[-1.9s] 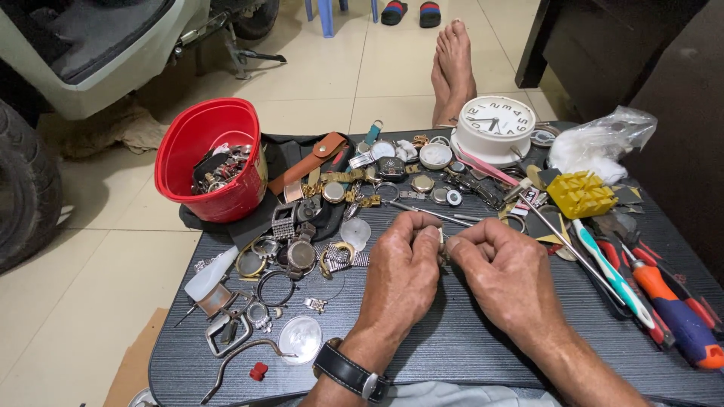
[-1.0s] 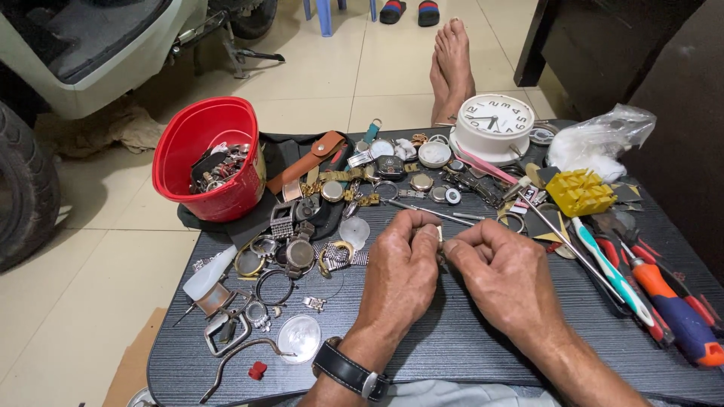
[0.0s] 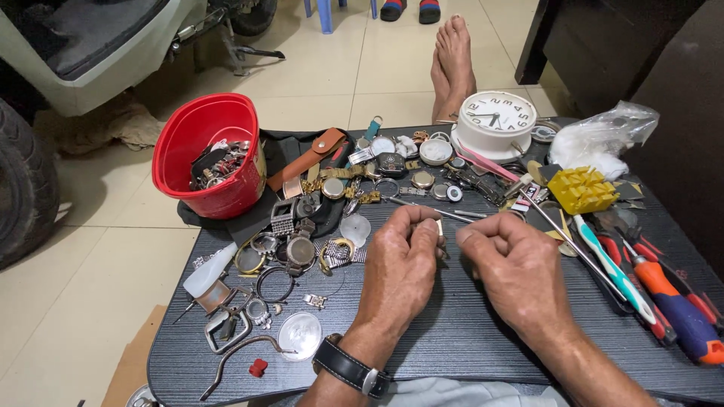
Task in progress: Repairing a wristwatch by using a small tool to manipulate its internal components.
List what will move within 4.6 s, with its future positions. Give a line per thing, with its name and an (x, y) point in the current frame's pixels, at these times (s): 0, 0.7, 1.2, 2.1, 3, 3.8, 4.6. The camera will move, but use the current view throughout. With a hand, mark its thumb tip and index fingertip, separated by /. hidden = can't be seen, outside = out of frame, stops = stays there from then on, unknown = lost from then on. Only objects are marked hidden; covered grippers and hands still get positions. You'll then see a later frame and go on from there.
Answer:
right hand: (466, 241)/(464, 248) (459, 248)/(459, 257) (459, 251)/(460, 262) (459, 252)/(460, 263) (458, 250)/(460, 263) (454, 254)/(455, 265) (460, 245)/(461, 233)

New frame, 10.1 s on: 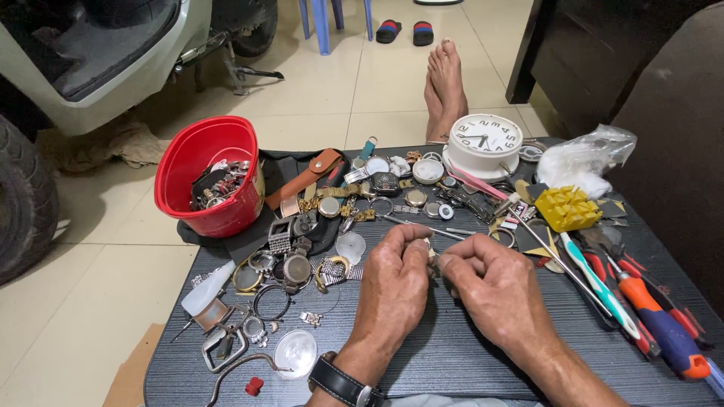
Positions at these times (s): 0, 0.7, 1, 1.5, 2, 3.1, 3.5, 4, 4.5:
left hand: (421, 246)/(432, 238) (421, 247)/(432, 237) (421, 248)/(432, 238) (427, 243)/(424, 235) (433, 246)/(432, 241) (428, 246)/(432, 243) (430, 247)/(435, 242) (438, 249)/(443, 252) (432, 243)/(434, 250)

